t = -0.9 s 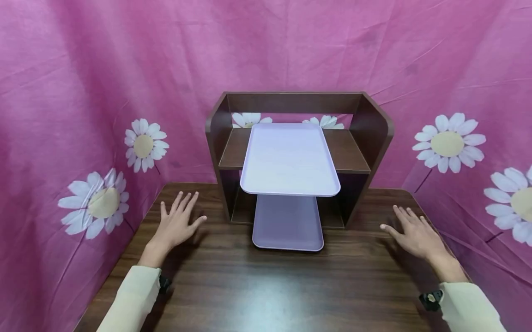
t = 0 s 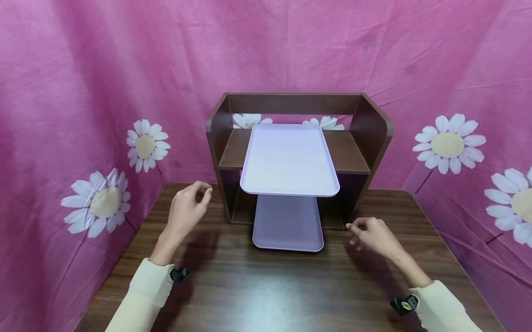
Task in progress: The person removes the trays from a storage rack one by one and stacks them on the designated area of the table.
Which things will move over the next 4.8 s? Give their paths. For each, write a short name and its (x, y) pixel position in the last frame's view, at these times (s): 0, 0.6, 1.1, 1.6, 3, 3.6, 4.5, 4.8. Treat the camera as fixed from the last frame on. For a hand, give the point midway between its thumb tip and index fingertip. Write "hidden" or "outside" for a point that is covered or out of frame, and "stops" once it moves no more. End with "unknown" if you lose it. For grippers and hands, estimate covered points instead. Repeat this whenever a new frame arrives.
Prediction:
lavender plastic tray: (287, 216) (287, 216) (287, 216) (287, 216) (287, 216) (293, 216) (299, 217) (299, 217)
left hand: (212, 191) (215, 178) (217, 165) (223, 160) stops
right hand: (355, 232) (339, 237) (335, 242) (327, 244) (309, 250) (311, 244) (321, 240) (324, 239)

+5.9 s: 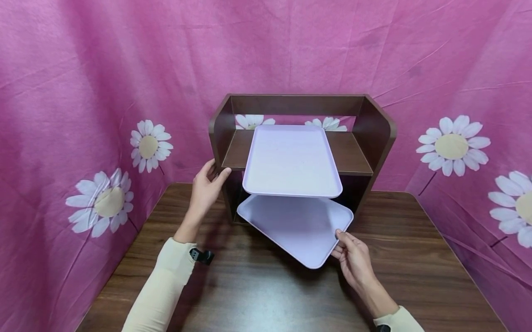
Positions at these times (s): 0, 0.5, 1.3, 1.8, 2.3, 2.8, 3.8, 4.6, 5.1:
lavender plastic tray: (296, 221) (297, 223) (293, 229) (300, 232) (301, 239) (298, 250) (295, 264) stops
right hand: (343, 236) (343, 233) (350, 230) (358, 233) (360, 237) (356, 245) (350, 257) (348, 262) (348, 263)

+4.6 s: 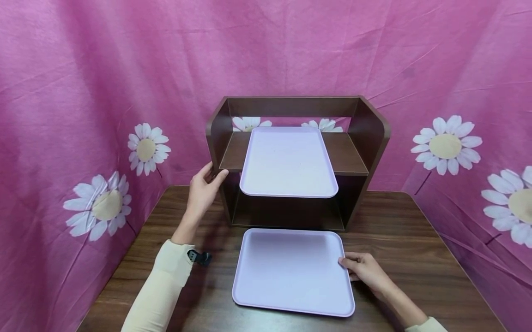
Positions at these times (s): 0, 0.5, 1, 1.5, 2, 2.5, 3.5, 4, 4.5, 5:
pale lavender plastic tray: (288, 160) (288, 160) (288, 160) (288, 160) (288, 160) (288, 160) (288, 160) (289, 160) (297, 161) (301, 160)
right hand: (346, 262) (346, 262) (348, 262) (348, 261) (344, 252) (324, 238) (306, 208) (303, 192) (316, 185) (331, 184)

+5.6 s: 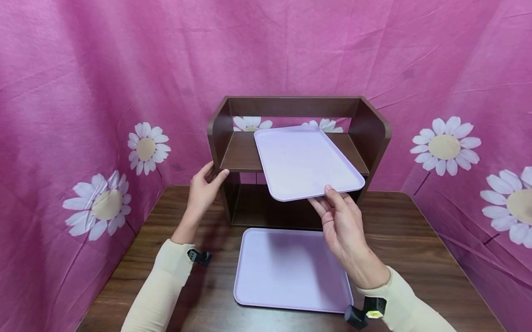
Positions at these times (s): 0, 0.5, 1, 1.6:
right hand: (335, 185) (339, 183) (343, 182) (356, 178)

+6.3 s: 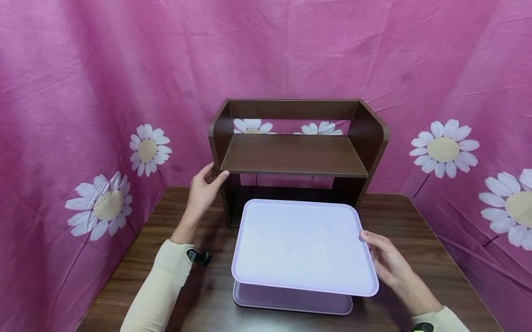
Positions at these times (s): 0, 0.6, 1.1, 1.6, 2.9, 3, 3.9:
pale lavender plastic tray: (303, 243) (297, 259) (293, 264) (293, 265) stops
right hand: (369, 240) (358, 254) (352, 259) (349, 258) stops

